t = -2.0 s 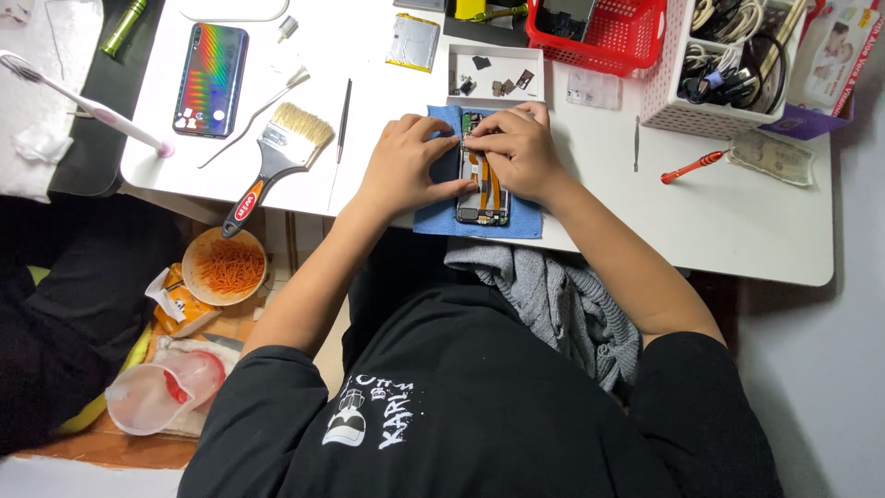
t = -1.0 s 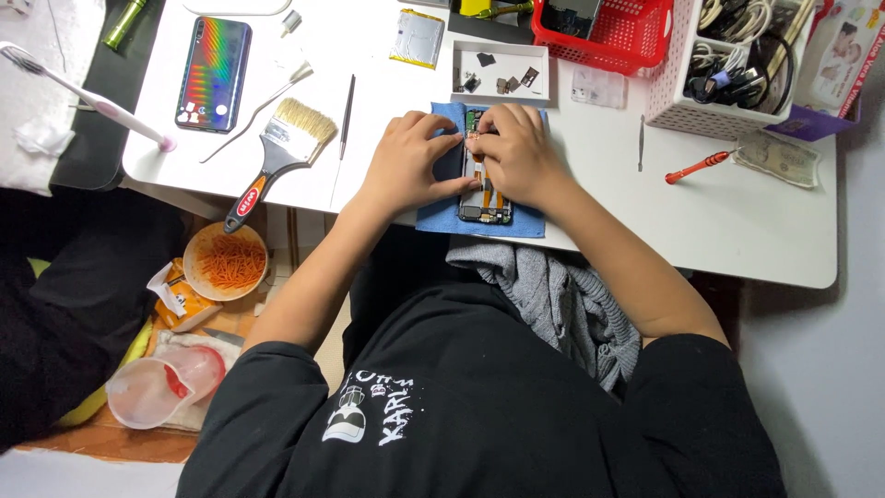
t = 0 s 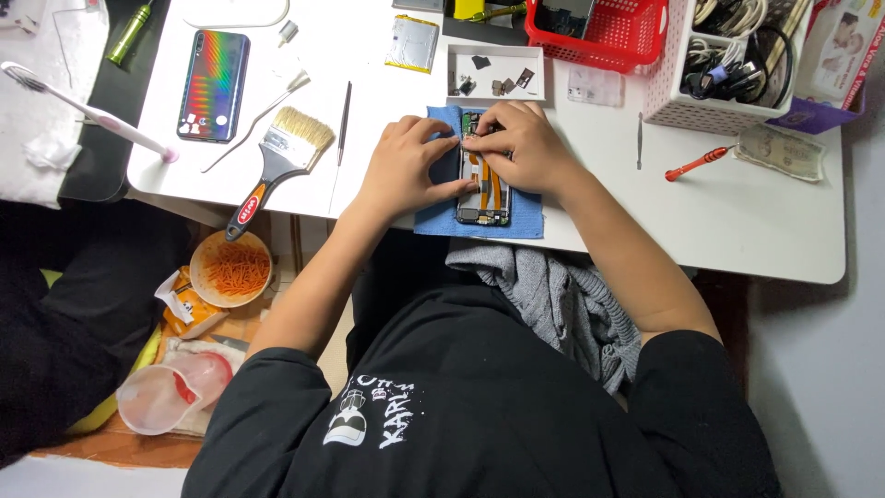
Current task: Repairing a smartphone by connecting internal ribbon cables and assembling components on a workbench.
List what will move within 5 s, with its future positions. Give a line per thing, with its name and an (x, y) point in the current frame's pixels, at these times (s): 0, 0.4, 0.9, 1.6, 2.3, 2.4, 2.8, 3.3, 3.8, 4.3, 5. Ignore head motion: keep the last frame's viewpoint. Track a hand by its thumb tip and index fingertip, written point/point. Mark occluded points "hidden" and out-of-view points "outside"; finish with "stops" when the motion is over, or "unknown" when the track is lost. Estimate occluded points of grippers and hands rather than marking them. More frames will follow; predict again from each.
left hand: (473, 185)/(457, 143) (475, 187)/(457, 143) (473, 187)/(457, 143) (471, 178)/(448, 142) (471, 180)/(448, 140) (470, 180)/(448, 141) (471, 182)/(461, 143) (472, 183)/(468, 143) (463, 166)/(456, 135) (469, 176)/(469, 141) (470, 177)/(467, 149)
right hand: (481, 149)/(470, 151) (484, 151)/(473, 154) (488, 150)/(474, 156) (489, 147)/(470, 147) (484, 147)/(479, 156) (483, 145)/(475, 155) (509, 129)/(484, 134) (486, 146)/(483, 139) (483, 145)/(485, 145) stops

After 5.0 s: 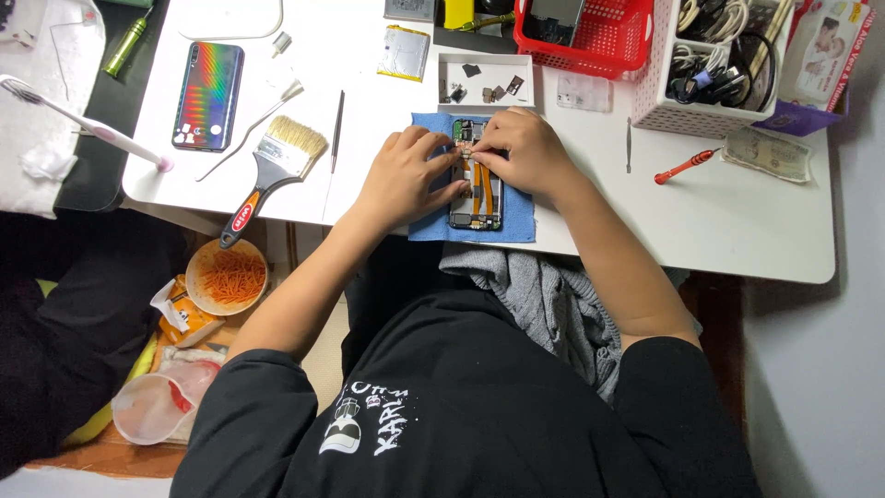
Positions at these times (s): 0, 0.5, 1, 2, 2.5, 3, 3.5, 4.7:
left hand: (462, 182)/(459, 154) (462, 180)/(457, 152) (465, 173)/(449, 157) (456, 168)/(449, 156) (447, 133)/(444, 133) (466, 144)/(443, 144) (462, 142)/(443, 144) (459, 145)/(442, 138)
right hand: (476, 153)/(478, 152) (477, 152)/(479, 151) (480, 142)/(485, 149) (492, 126)/(498, 142) (492, 123)/(497, 140) (494, 122)/(499, 141) (493, 121)/(499, 139) (483, 127)/(490, 141)

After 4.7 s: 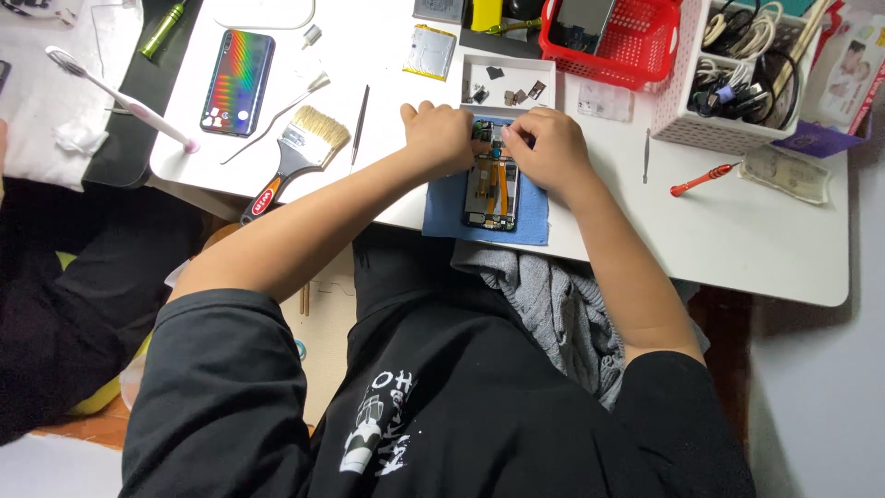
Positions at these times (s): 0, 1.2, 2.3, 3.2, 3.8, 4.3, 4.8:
small black camera module: (509, 97) (509, 97) (524, 86) (503, 140) stops
left hand: (480, 147)/(463, 138) (489, 175)/(473, 152) (477, 167)/(466, 151) (481, 170)/(479, 148) (500, 171)/(494, 148) stops
right hand: (506, 130)/(512, 144) (553, 91)/(555, 126) (527, 91)/(525, 68) (512, 137)/(508, 134) (516, 134)/(518, 131) stops

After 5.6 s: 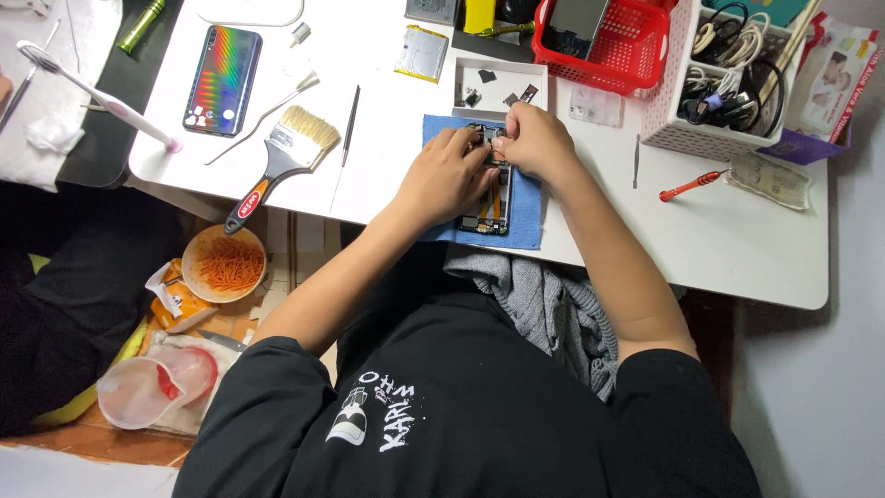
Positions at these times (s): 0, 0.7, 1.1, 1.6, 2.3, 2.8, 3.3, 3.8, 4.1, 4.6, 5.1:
right hand: (499, 143)/(511, 136) (497, 154)/(497, 154) (499, 154)/(498, 157) (500, 157)/(500, 157) (516, 124)/(514, 120) (459, 103)/(463, 87) (483, 87)/(483, 82) (511, 60)/(525, 121) (539, 31)/(532, 82) (519, 60)/(538, 95) (534, 92)/(533, 86)

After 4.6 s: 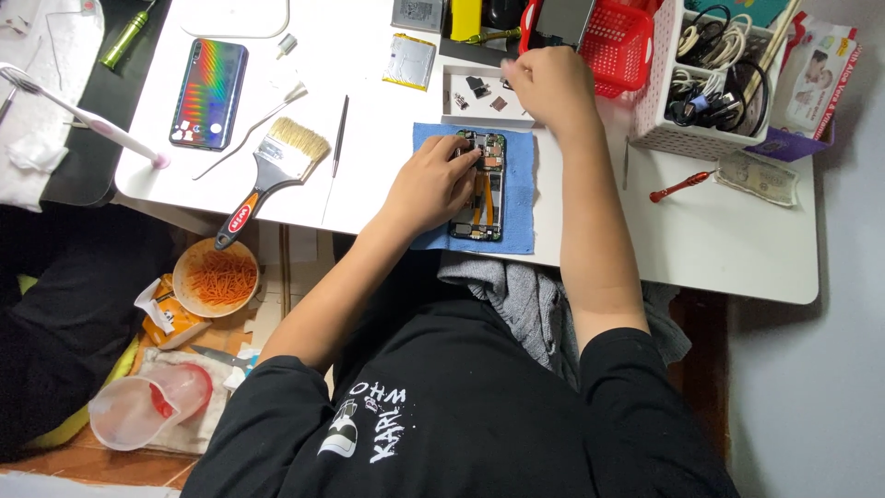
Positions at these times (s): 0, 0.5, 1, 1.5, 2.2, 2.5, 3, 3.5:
small square metallic camera module: (498, 104) (498, 104) (485, 96) (460, 130) (455, 132) (465, 130) (481, 139) (481, 149)
left hand: (472, 173)/(476, 150) (468, 170)/(473, 146) (446, 143)/(445, 122) (452, 142)/(450, 130) (456, 146)/(457, 144) (468, 155)/(470, 137) (483, 164)/(471, 134) (482, 166)/(479, 130)
right hand: (505, 62)/(526, 97) (522, 94)/(521, 87) (484, 95)/(481, 104) (464, 133)/(470, 144) (458, 132)/(460, 136) (474, 131)/(479, 132) (493, 129)/(497, 137) (489, 137)/(491, 137)

